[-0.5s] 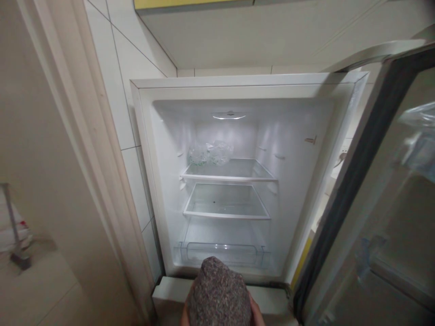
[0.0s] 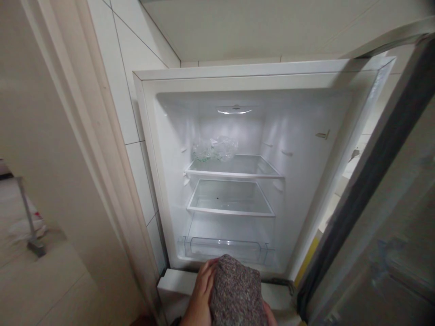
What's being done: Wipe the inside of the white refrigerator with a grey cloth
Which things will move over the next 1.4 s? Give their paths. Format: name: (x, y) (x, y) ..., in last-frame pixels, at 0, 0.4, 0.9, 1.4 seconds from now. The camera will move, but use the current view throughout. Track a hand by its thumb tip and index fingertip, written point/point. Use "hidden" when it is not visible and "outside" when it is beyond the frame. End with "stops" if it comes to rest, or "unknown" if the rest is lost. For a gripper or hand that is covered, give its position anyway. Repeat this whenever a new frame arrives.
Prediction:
grey cloth: (237, 292) (232, 262) (228, 234) (192, 235)
left hand: (215, 278)/(220, 266) (205, 263)/(211, 261) (191, 263)/(197, 263) (190, 273)/(195, 275)

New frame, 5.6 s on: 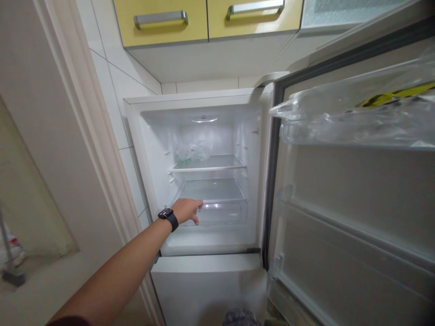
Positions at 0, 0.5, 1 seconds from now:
clear plastic fridge drawer: (212, 208) (209, 194) (205, 196)
left hand: (199, 225)/(200, 210) (199, 208)/(201, 195) (161, 204)/(155, 190)

